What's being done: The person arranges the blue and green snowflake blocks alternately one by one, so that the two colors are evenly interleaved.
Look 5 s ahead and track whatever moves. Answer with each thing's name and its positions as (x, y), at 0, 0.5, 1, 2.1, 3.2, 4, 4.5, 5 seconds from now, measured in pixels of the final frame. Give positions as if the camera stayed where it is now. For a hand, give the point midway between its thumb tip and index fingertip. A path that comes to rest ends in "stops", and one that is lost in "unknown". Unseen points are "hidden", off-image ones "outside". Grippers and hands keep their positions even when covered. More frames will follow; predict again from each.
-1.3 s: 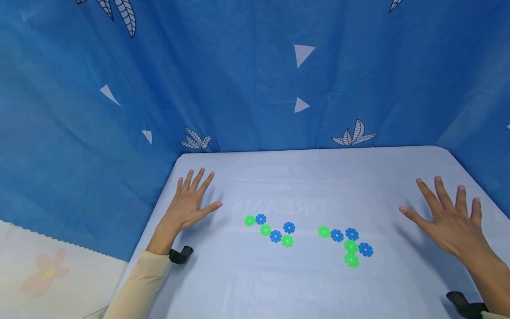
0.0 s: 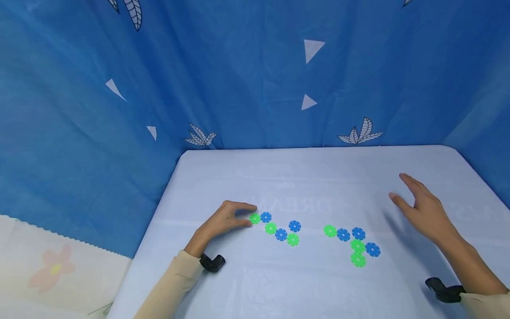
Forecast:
green snowflake block: (255, 218) (255, 218) (255, 218) (262, 189) stops
blue snowflake block: (266, 217) (266, 217) (266, 217) (266, 217) (265, 217) (262, 219) (263, 219) (271, 202)
left hand: (253, 218) (255, 220) (255, 219) (261, 188) stops
right hand: (401, 185) (390, 186) (373, 186) (284, 211) (262, 221) (262, 221) (261, 220) (269, 203)

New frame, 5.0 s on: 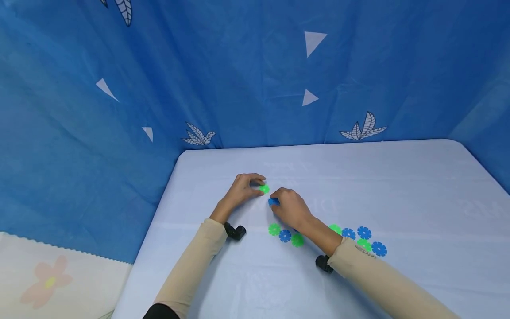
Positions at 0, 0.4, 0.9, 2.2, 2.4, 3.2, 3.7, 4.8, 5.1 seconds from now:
blue snowflake block: (273, 202) (275, 190) stops
green snowflake block: (274, 229) (274, 229) (274, 229) (274, 229) (274, 229) (275, 231) (271, 232) (276, 223) (284, 207)
left hand: (265, 187) (265, 187) (265, 187) (265, 187) (265, 187) (271, 189) (276, 189) stops
right hand: (271, 203) (274, 192) (274, 192) (272, 192) (273, 195) (275, 235) (273, 236) (275, 227) (282, 210)

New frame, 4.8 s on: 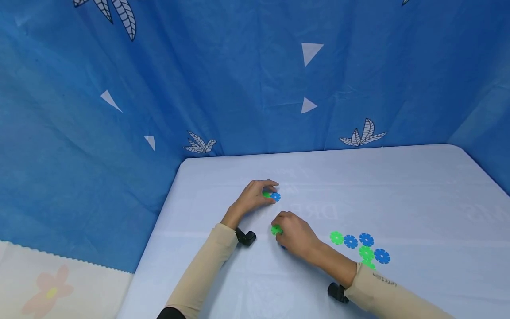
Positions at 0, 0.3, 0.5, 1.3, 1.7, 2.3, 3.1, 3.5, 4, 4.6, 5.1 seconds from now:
green snowflake block: (277, 229) (284, 213) (287, 206) (286, 199) stops
right hand: (275, 233) (283, 216) (285, 208) (285, 200) (285, 198) (285, 198) (288, 194) (294, 220) (300, 234) stops

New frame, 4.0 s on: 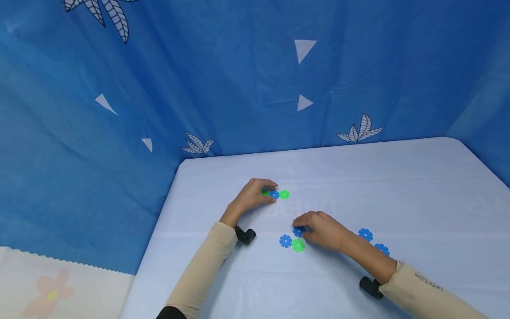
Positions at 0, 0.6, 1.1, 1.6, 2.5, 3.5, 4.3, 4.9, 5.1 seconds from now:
blue snowflake block: (299, 230) (299, 231) (299, 231) (299, 231) (296, 198) (294, 193) stops
right hand: (299, 232) (298, 235) (298, 235) (298, 235) (296, 201) (294, 195) stops

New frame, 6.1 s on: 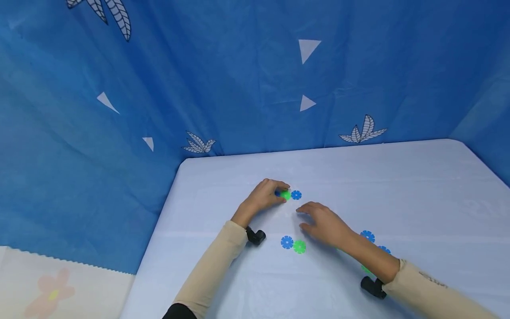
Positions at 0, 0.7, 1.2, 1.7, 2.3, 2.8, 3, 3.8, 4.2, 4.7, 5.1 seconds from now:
green snowflake block: (300, 247) (299, 247) (301, 248) (303, 250) (307, 228) (309, 209) (309, 205) (309, 195) stops
right hand: (299, 221) (298, 251) (298, 253) (301, 254) (306, 230) (309, 211) (308, 205) (308, 197) (308, 196) (308, 196) (306, 206)

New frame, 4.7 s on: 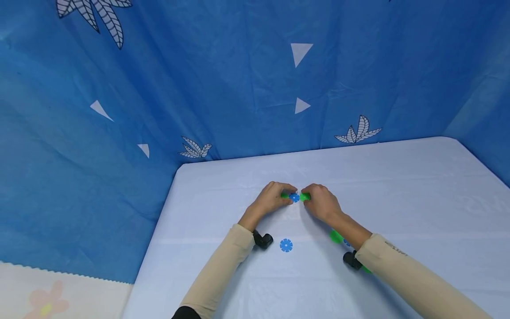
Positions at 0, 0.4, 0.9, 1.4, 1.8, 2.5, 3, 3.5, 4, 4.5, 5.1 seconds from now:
blue snowflake block: (286, 245) (286, 245) (286, 245) (287, 246) (289, 250) (292, 255) (292, 256) (293, 259) (300, 243) (309, 225) (316, 204)
left hand: (295, 197) (295, 197) (296, 196) (304, 195) stops
right hand: (305, 198) (303, 208) (292, 243) (287, 251) (286, 254) (289, 260) (289, 261) (291, 263) (297, 247) (307, 227) (315, 206)

